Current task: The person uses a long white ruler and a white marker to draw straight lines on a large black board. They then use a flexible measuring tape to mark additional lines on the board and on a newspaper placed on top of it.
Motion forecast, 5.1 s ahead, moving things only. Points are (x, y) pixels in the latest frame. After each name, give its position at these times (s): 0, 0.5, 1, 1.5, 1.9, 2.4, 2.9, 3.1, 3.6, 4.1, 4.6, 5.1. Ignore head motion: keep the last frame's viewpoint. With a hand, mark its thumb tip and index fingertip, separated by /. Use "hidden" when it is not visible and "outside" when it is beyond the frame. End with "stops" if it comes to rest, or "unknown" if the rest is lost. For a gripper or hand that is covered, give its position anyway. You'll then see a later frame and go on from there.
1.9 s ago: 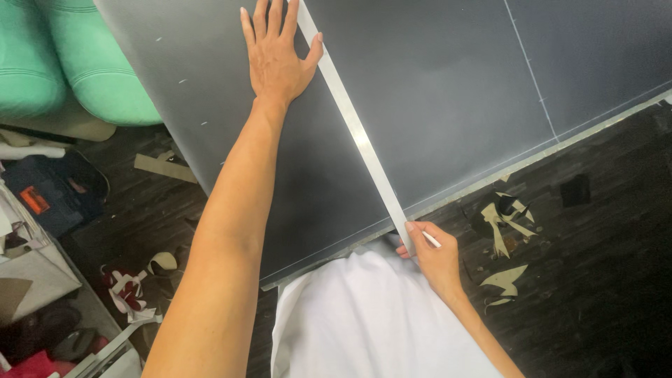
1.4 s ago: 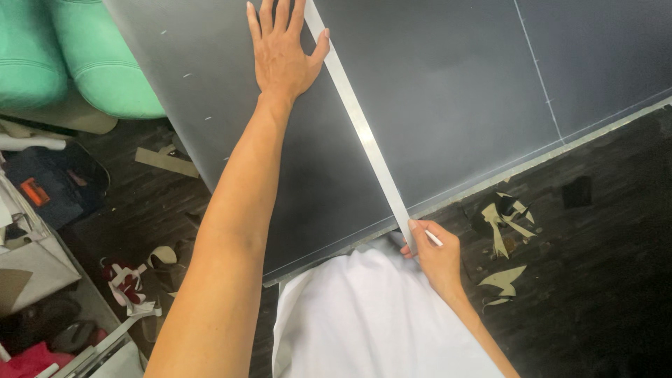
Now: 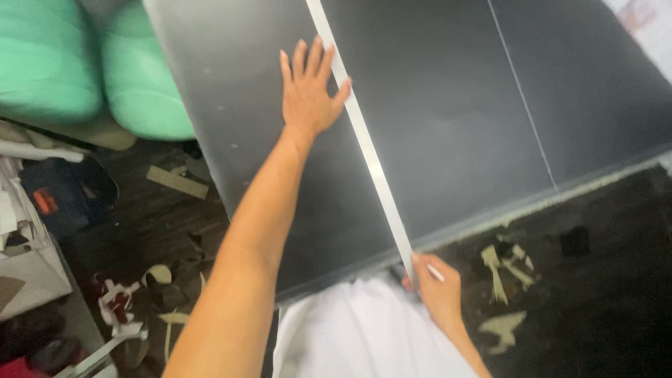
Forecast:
long white ruler: (350, 105) (342, 90) (342, 86) (343, 81) (340, 75) (338, 88) (336, 112) (374, 104) (314, 65) (280, 6) (281, 22) (283, 18)
white marker pen: (435, 272) (431, 287) (484, 263) (400, 176) outside (415, 222) (440, 295) (524, 279) (579, 14) outside outside outside
left hand: (347, 83)/(330, 46) (357, 141)/(330, 56) (357, 147)/(328, 57) (356, 144)/(330, 59) (355, 142)/(328, 64) (352, 159)/(326, 73) (361, 181)/(327, 108) (380, 148)/(332, 98) (249, 67)/(216, 86) (228, 38)/(191, 43) (241, 42)/(197, 47) (244, 42)/(201, 49)
right hand: (414, 257)/(407, 259) (413, 274)/(406, 276) (482, 269)/(482, 250) (395, 178)/(392, 162) outside (418, 228)/(410, 215) (439, 291)/(434, 287) (507, 282)/(506, 282) (557, 59)/(561, 34) outside outside outside

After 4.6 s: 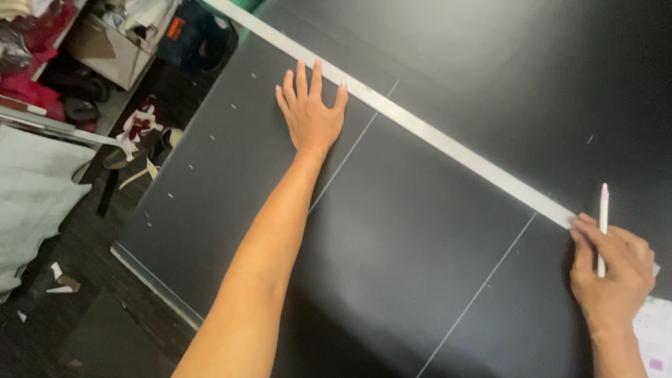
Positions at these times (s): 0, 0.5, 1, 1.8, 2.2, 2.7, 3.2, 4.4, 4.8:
long white ruler: (378, 103) (381, 102) (389, 106) (388, 106) (389, 106) (387, 104) (382, 100) (395, 90) (405, 105)
white marker pen: (603, 229) (609, 226) (598, 229) (594, 227) (597, 226) (619, 200) (492, 133) (660, 187) (619, 208)
left hand: (343, 86)/(315, 61) (344, 88)/(316, 63) (366, 101)/(315, 59) (366, 99)/(318, 59) (367, 100)/(319, 58) (385, 107)/(314, 59) (388, 106)/(319, 61) (400, 93)/(328, 50) (377, 101)/(324, 63)
right hand: (578, 237)/(576, 230) (584, 234)/(582, 227) (572, 232)/(575, 221) (569, 230)/(569, 226) (569, 230)/(570, 226) (610, 199)/(607, 181) (493, 125)/(484, 125) (638, 169)/(636, 171) (577, 212)/(594, 199)

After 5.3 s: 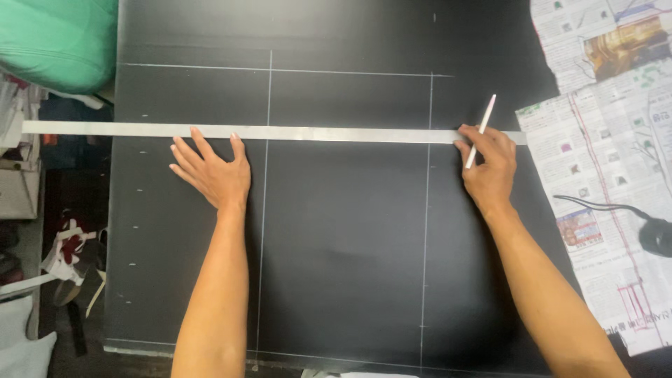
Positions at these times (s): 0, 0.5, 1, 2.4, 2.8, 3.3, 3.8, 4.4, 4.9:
white marker pen: (481, 131) (485, 137) (486, 133) (487, 136) (481, 134) (479, 130) (484, 132) (416, 117) (335, 123)
left hand: (235, 139)/(190, 129) (238, 135)/(197, 125) (237, 131)/(194, 122) (242, 131)/(198, 121) (252, 132)/(192, 124) (256, 133)/(187, 125) (258, 136)/(189, 127) (262, 139)/(193, 131) (265, 143)/(195, 136)
right hand: (457, 145)/(461, 131) (464, 150)/(465, 140) (464, 145)/(466, 136) (465, 151)/(466, 141) (458, 144)/(461, 133) (461, 144)/(463, 135) (464, 146)/(467, 140) (409, 110)/(403, 112) (329, 120)/(327, 121)

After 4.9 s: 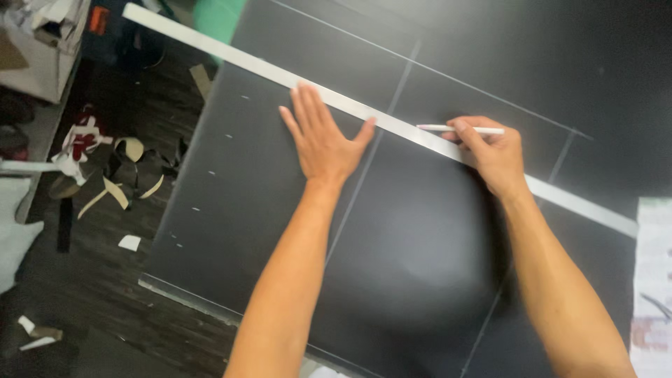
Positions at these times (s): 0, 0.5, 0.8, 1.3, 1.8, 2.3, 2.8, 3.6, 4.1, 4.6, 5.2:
long white ruler: (386, 123) (391, 128) (397, 123) (378, 106) (404, 119) (393, 131) (402, 133) (394, 134) (392, 135) (391, 133) (388, 140)
white marker pen: (460, 129) (263, 46) (317, 59) (594, 180) (615, 204) (611, 210) (614, 213) (598, 218) (601, 221) (601, 217) (433, 143)
left hand: (374, 120)/(307, 86) (376, 125)/(318, 87) (369, 123)/(311, 84) (370, 106)/(305, 71) (364, 117)/(317, 84) (343, 121)/(304, 98) (352, 118)/(311, 94) (354, 118)/(313, 92) (366, 123)/(315, 94) (386, 137)/(313, 94) (386, 143)/(309, 105)
right hand: (457, 123)/(450, 123) (257, 41)/(256, 42) (313, 54)/(310, 56) (589, 178)/(586, 173) (577, 215)/(597, 198) (572, 214)/(592, 203) (571, 218)/(590, 208) (561, 226)/(572, 218) (565, 226)/(579, 217) (562, 223)/(578, 212) (437, 141)/(428, 134)

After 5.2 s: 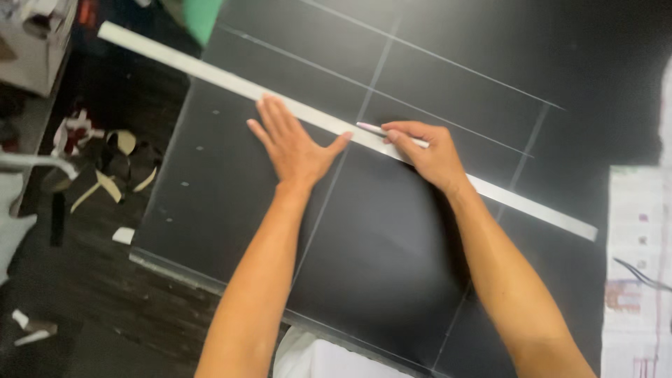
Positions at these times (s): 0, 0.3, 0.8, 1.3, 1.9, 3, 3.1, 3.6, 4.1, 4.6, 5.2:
long white ruler: (352, 132) (347, 138) (358, 145) (356, 129) (338, 127) (369, 135) (366, 144) (369, 151) (364, 152) stops
white marker pen: (393, 135) (365, 126) (235, 72) (537, 192) hidden (556, 193) (551, 212) (546, 217) (543, 225) stops
left hand: (350, 136)/(271, 99) (350, 139)/(269, 103) (342, 136)/(275, 101) (354, 130)/(281, 94) (343, 132)/(270, 100) (319, 125)/(276, 102) (318, 123)/(273, 103) (314, 126)/(270, 106) (317, 125)/(272, 102) (322, 127)/(276, 103) (347, 143)/(278, 104)
right hand: (395, 133)/(388, 125) (361, 121)/(357, 121) (233, 69)/(232, 73) (541, 192)/(533, 189) (512, 166)/(512, 164) (521, 201)/(538, 187) (519, 218)/(533, 205) (517, 223)/(525, 215) (515, 229)/(523, 221) stops

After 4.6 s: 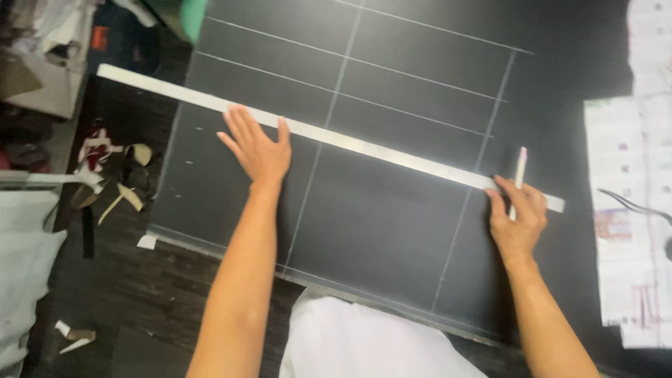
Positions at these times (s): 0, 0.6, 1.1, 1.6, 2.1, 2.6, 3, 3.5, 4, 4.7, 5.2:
long white ruler: (328, 138) (325, 134) (322, 140) (310, 149) (312, 150) (307, 135) (301, 129) (307, 147) (311, 151) (311, 154) (315, 157)
white marker pen: (518, 183) (518, 182) (432, 155) (337, 140) (200, 102) (494, 180) (493, 170) (499, 207) (496, 210) (495, 218) (495, 220)
left hand: (284, 119)/(235, 104) (310, 131)/(237, 104) (312, 135)/(237, 109) (308, 147)/(229, 124) (303, 148)/(234, 129) (301, 133)/(225, 105) (295, 128)/(223, 101) (279, 140)/(222, 119) (285, 147)/(226, 122) (288, 147)/(228, 120) (289, 149)/(230, 122)
right hand: (489, 191)/(499, 179) (489, 189)/(499, 177) (433, 154)/(427, 139) (329, 132)/(324, 136) (191, 98)/(195, 105) (484, 177)/(482, 177) (486, 170)/(482, 157) (478, 213)/(482, 201) (481, 216)/(482, 205) (477, 222)/(480, 215) (477, 224)/(478, 217)

